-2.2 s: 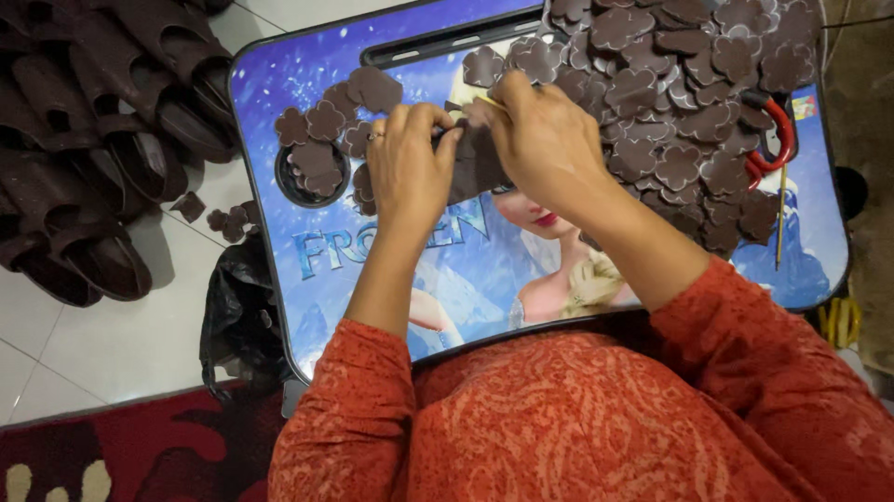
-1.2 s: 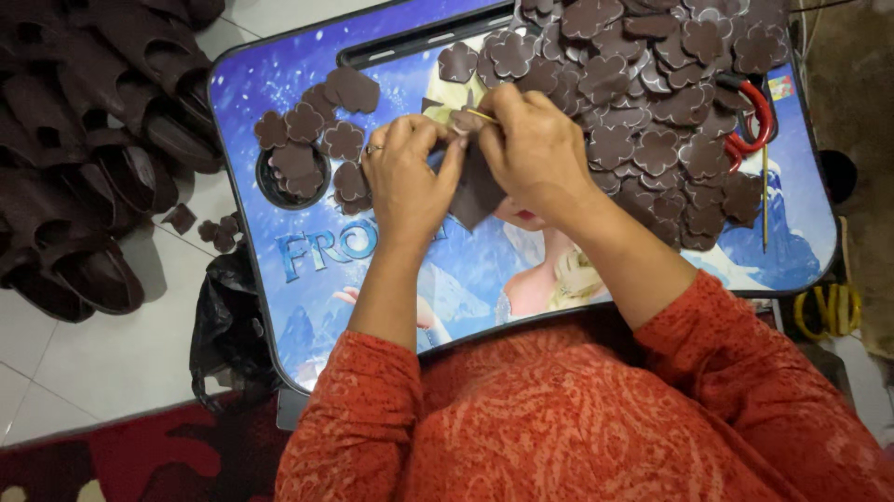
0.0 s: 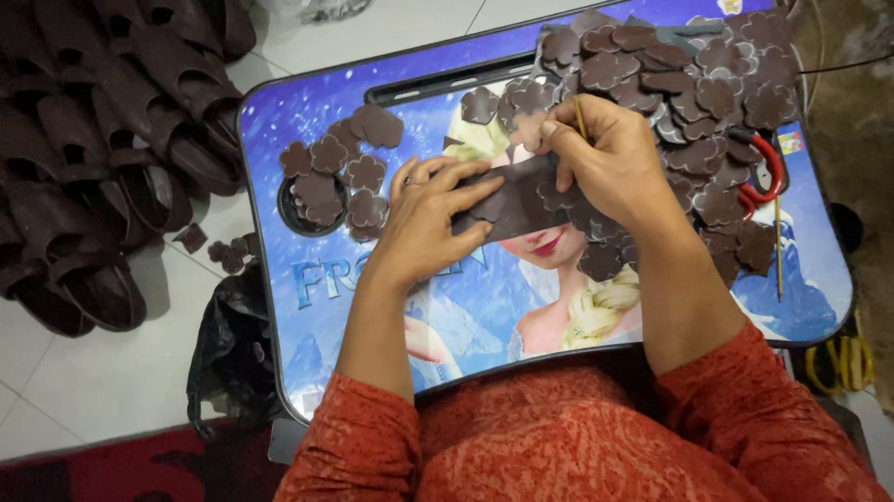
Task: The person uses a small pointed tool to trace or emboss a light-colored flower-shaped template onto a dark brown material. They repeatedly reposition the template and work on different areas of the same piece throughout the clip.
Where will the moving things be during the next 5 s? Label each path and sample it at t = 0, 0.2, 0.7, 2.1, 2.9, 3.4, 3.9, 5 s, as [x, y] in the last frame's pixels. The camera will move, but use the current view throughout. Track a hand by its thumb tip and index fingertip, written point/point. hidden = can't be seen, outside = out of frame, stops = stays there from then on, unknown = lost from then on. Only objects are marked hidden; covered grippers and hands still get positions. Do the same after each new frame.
dark brown material strip: [517, 199] [517, 202] [512, 208] [493, 221] [500, 221] stops
light flower-shaped template: [528, 132] [528, 132] [518, 168] [491, 197] stops
thin pointed tracing tool: [580, 119] [573, 125] [577, 142] [522, 164] [529, 170] stops
left hand: [485, 232]/[498, 184] [488, 234]/[500, 186] [484, 226]/[484, 176] [487, 211]/[475, 184] [487, 213]/[479, 189] [487, 215]/[479, 188] [489, 216]/[479, 186] [482, 209]/[478, 186]
right hand: [550, 126]/[547, 136] [544, 134]/[541, 139] [536, 157]/[533, 154] [506, 191]/[509, 179] [520, 199]/[514, 178] [520, 192]/[513, 175] stops

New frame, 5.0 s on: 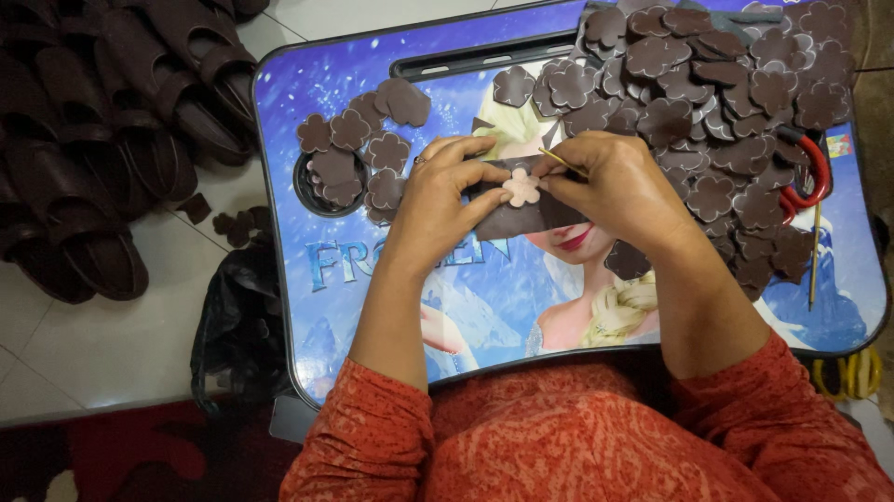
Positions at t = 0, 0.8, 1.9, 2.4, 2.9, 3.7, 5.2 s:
dark brown material strip: [527, 211] [538, 189] [504, 185] [503, 187] [502, 187] [503, 187] [538, 203]
thin pointed tracing tool: [559, 159] hidden [537, 171] [538, 167] [547, 156] [551, 153] [566, 146]
left hand: [505, 198]/[503, 174] [517, 219]/[521, 179] [528, 248]/[524, 242] [531, 246]/[523, 213] [534, 236]/[520, 181] [527, 225]/[522, 201] [529, 190]/[509, 184]
right hand: [546, 181]/[541, 164] [591, 116]/[564, 131] [514, 185]/[512, 178] [516, 183]/[517, 178] [524, 170]/[525, 161] [523, 164]/[525, 157] [540, 162]/[549, 155]

